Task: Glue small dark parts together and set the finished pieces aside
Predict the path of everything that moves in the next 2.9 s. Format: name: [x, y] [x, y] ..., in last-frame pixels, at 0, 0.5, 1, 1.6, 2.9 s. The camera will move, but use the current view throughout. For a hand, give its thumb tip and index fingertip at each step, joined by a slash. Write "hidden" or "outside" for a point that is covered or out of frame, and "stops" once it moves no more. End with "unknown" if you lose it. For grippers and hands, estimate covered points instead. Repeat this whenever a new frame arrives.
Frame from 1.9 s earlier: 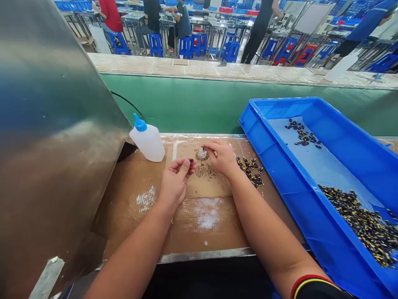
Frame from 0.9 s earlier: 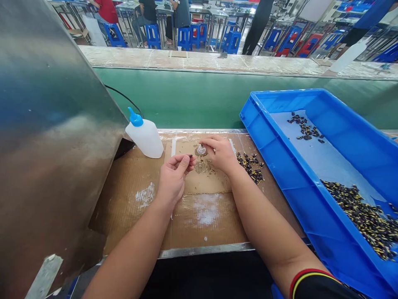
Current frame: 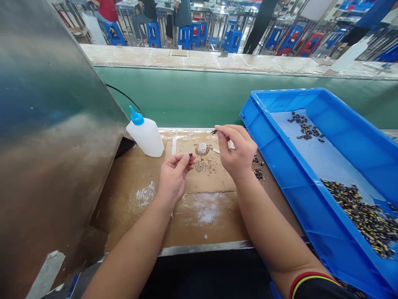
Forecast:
small dark brown plastic piece: [190, 155] [190, 155] [192, 157] [195, 159] [199, 160]
small black and yellow part: [214, 132] [219, 149] [204, 162] stops
left hand: [190, 155]/[189, 157] [188, 155]/[188, 157] [191, 156]/[190, 158] [195, 159]/[192, 160] [199, 162]/[197, 161]
right hand: [222, 135]/[214, 129] [224, 146]/[220, 144] [209, 168]/[205, 161] [207, 169]/[201, 166] [208, 168]/[204, 165]

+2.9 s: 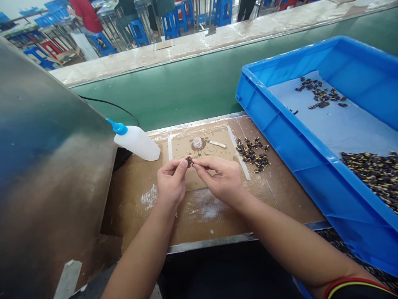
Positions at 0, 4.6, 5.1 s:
left hand: [187, 162]/[187, 161] outside/[2, 298] outside

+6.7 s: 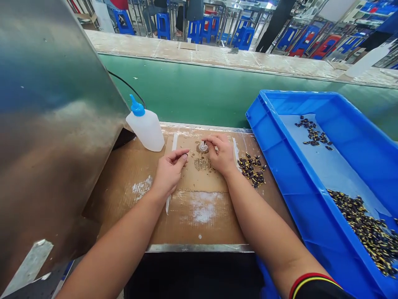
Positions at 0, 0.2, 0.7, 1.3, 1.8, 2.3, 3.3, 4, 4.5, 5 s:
small dark brown plastic piece: [187, 154] [187, 154] [187, 154] [186, 154] [189, 155] [192, 155] [191, 158] [194, 160] [196, 161] [201, 158]
small black and yellow part: [205, 143] [205, 143] [204, 143] [205, 143] [210, 140] [214, 152] [200, 164] [199, 164] [200, 165] [203, 160]
left hand: [190, 155]/[188, 151] [190, 156]/[189, 151] [189, 156]/[189, 151] [188, 156]/[188, 150] [192, 156]/[187, 151] [194, 157]/[190, 154] [191, 161]/[187, 161] [194, 162]/[189, 163] [196, 163]/[190, 164] [198, 168]/[198, 161]
right hand: [208, 141]/[202, 141] [208, 141]/[202, 141] [208, 142]/[202, 141] [209, 141]/[203, 140] [219, 139]/[214, 137] [219, 150]/[215, 148] [203, 170]/[201, 164] [203, 170]/[200, 164] [204, 170]/[200, 165] [208, 166]/[203, 162]

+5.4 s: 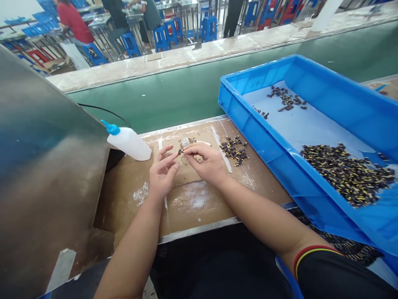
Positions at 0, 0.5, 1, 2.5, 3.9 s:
small dark brown plastic piece: [180, 151] [227, 190] [291, 243] [287, 249] [327, 272]
small black and yellow part: [182, 150] [239, 216] [295, 239] [289, 246] [328, 270]
right hand: [187, 154]/[185, 155] [243, 217]/[237, 214] [296, 241]/[289, 231] [301, 257]/[286, 243] [323, 269]/[331, 279]

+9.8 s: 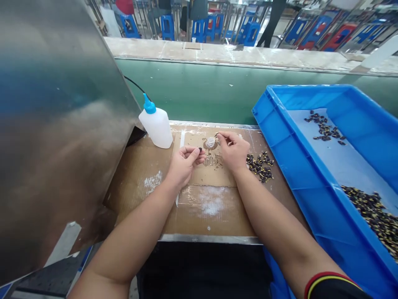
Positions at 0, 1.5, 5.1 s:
small dark brown plastic piece: [200, 149] [207, 155] outside
small black and yellow part: [216, 135] [214, 160] outside
left hand: [202, 149]/[197, 152] [208, 155]/[205, 155] unknown
right hand: [223, 134]/[220, 133] [216, 167]/[215, 162] outside

